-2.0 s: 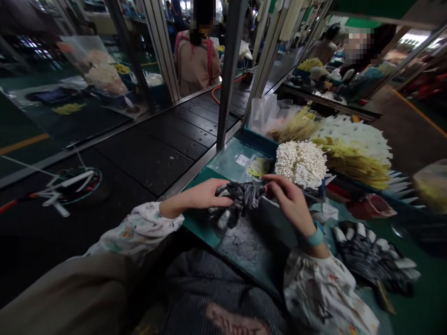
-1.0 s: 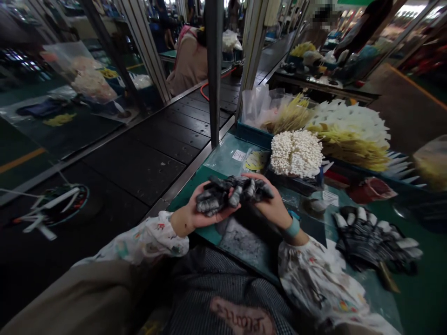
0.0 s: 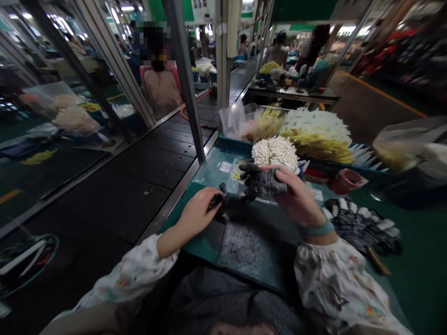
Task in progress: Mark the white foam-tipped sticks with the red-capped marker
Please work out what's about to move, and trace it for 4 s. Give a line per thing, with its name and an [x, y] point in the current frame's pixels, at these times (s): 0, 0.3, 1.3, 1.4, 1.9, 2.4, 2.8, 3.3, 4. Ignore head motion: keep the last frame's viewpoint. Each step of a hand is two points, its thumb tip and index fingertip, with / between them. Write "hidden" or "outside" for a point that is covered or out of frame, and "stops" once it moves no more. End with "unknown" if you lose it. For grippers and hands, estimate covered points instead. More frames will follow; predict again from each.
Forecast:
grey knit work glove: [264, 182] [233, 189] [205, 214] [214, 215] [214, 215] [212, 206] [187, 195] stops
grey knit work glove: [219, 203] hidden hidden hidden hidden hidden [226, 205] [241, 205] [222, 209]
left hand: [227, 207]/[225, 198] [214, 208]/[246, 212] [225, 211]/[221, 189] [218, 201]/[220, 190] [216, 194]/[215, 189] [213, 191]/[207, 179] [209, 190]/[207, 182] [217, 205]/[247, 216] [216, 214]/[215, 182]
right hand: [270, 173]/[258, 171] [250, 187]/[247, 175] [225, 205]/[230, 198] [228, 201]/[232, 194] [230, 196]/[230, 193] [232, 197]/[231, 187] [236, 216]/[239, 211] [242, 193]/[238, 189] [231, 196]/[228, 191]

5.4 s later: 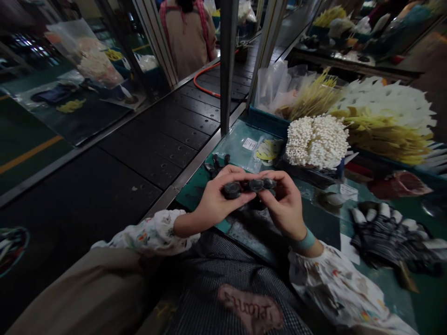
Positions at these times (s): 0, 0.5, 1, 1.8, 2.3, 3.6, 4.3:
grey knit work glove: [250, 189] [252, 197] [253, 198] [242, 185] [241, 185] [236, 175] [242, 182]
left hand: [255, 194]/[260, 180] [252, 194]/[270, 182] [252, 195]/[273, 184] [253, 184]/[255, 173] [250, 178]/[243, 170] [237, 162]/[230, 158] [240, 166]/[235, 161]
right hand: [258, 188]/[262, 183] [256, 192]/[261, 183] [255, 193]/[262, 183] [253, 188]/[257, 172] [264, 179]/[265, 165] [254, 187]/[257, 164] [267, 177]/[267, 169]

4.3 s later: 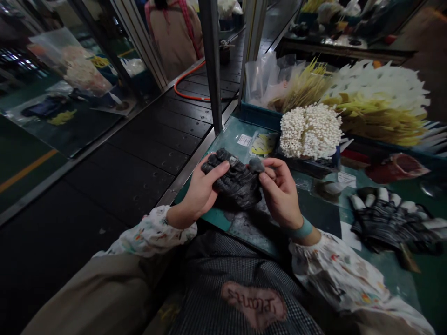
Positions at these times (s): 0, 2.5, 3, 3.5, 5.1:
grey knit work glove: [208, 164] [208, 164] [238, 169] hidden [246, 190]
grey knit work glove: [236, 180] hidden outside outside hidden
left hand: [233, 163]/[227, 159] [210, 154]/[205, 150] [211, 176]/[212, 173] unknown

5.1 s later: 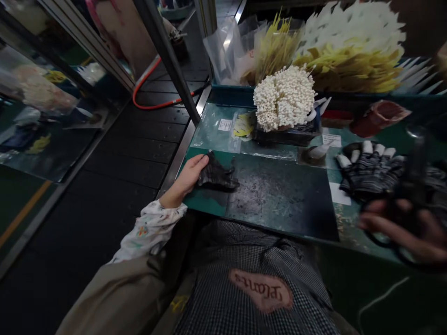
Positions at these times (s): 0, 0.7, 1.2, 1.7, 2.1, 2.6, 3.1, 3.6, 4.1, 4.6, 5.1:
grey knit work glove: [218, 175] [212, 186] [218, 189] [216, 193] [216, 192] [216, 183] [202, 181] [213, 187] [213, 193] [216, 192] [218, 198]
black scissors: [409, 205] [245, 202] [237, 199] [238, 200] [237, 201] [261, 191] [245, 212] [239, 201] [237, 207] stops
left hand: [212, 157]/[209, 165] [206, 158]/[206, 169] [212, 170]/[212, 177] [204, 174]/[212, 182] [207, 174]/[211, 185] [208, 160]/[208, 172] [181, 151]/[189, 160] [212, 168]/[209, 167] [213, 168]/[213, 159] [214, 173]/[217, 166] [228, 184]/[229, 163]
right hand: [354, 208]/[355, 207] [230, 215]/[237, 207] [227, 219]/[241, 203] [232, 219]/[242, 202] [234, 219]/[241, 201] [277, 192]/[250, 204] [255, 221]/[242, 227] [243, 218]/[233, 210] [244, 209]/[228, 215] [245, 212]/[233, 219] [252, 212]/[229, 218]

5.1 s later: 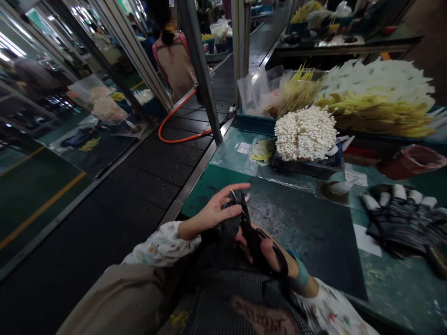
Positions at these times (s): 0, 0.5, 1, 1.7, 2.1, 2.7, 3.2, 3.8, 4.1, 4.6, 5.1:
grey knit work glove: [233, 219] [230, 224] [237, 218] [240, 208] [242, 211] [237, 208] [237, 210] [225, 194] [221, 200] [220, 206] [222, 208]
black scissors: [251, 233] [251, 236] [268, 220] [291, 198] [294, 201] [297, 205] [293, 205] [282, 204] [257, 230] [239, 222] [242, 218]
left hand: [244, 207]/[247, 186] [245, 215]/[253, 203] [244, 201]/[249, 198] [230, 191]/[232, 196] [238, 235]/[246, 200] [245, 217]/[240, 201] [246, 226]/[242, 206] [234, 197]/[227, 185] [224, 194]/[218, 192] [218, 209]/[221, 205] [218, 212]/[226, 210]

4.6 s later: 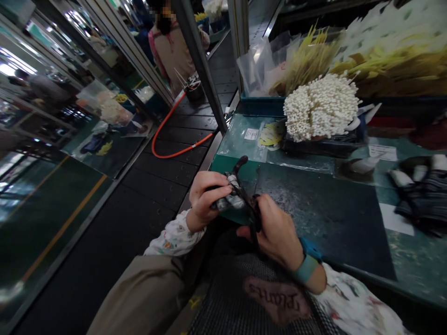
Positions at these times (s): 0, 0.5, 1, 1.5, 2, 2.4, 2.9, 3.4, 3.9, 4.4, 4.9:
grey knit work glove: [230, 194] [233, 195] [232, 195] [235, 192] [230, 187] [234, 184] [240, 179] [257, 197] [251, 193] [253, 196] [249, 188]
black scissors: [251, 208] [254, 204] [257, 204] [266, 202] [266, 208] [288, 193] [301, 189] [304, 194] stops
left hand: [229, 197]/[232, 193] [230, 200]/[237, 197] [233, 190]/[232, 192] [234, 187]/[232, 188] [238, 182]/[224, 178] [233, 173]/[240, 163] [234, 195]/[238, 151] [248, 192]/[241, 158] [235, 176]/[230, 156] [237, 174]/[239, 158] [254, 195]/[245, 187]
right hand: [234, 222]/[254, 216] [237, 221]/[259, 212] [245, 222]/[266, 213] [256, 218]/[277, 214] [251, 216]/[269, 216] [275, 195]/[293, 203] [295, 196]/[301, 189] [263, 197]/[268, 192] [265, 217]/[269, 190] [263, 199]/[264, 196] [251, 195]/[247, 192]

